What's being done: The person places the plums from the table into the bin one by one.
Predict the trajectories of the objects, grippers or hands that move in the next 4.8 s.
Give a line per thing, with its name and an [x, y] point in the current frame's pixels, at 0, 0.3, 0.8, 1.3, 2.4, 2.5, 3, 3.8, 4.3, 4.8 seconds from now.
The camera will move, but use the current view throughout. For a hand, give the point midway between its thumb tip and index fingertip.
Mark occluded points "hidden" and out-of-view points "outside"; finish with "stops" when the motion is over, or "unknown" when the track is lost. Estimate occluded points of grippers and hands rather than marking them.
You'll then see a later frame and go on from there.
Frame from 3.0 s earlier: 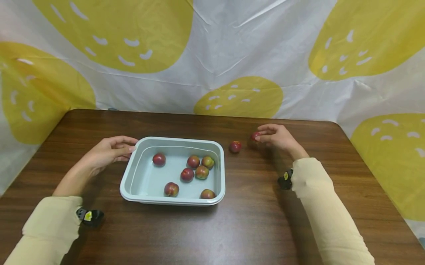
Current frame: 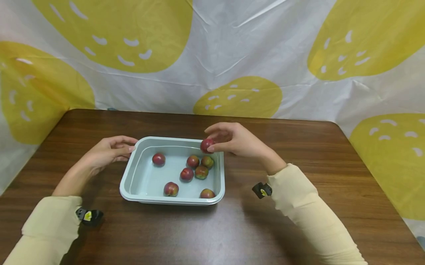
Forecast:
dark red plum: [207, 146] [207, 172] stops
dark red plum: [234, 148] [234, 148] [234, 148] [234, 148] [234, 148] [234, 147] [235, 147] [235, 144] [237, 137] [236, 129]
right hand: [210, 141] [209, 142] [217, 138] [229, 132] [238, 139] [237, 140] [237, 142] [238, 139] [239, 133] [239, 126]

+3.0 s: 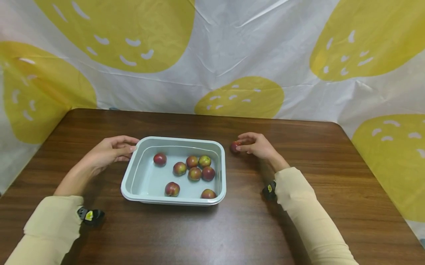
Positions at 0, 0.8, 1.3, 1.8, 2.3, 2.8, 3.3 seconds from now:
dark red plum: [236, 147] [236, 144] [238, 138] [237, 129] [229, 128] [215, 136] [197, 160]
right hand: [238, 142] [239, 139] [241, 133] [240, 126] [233, 124] [219, 132] [210, 142]

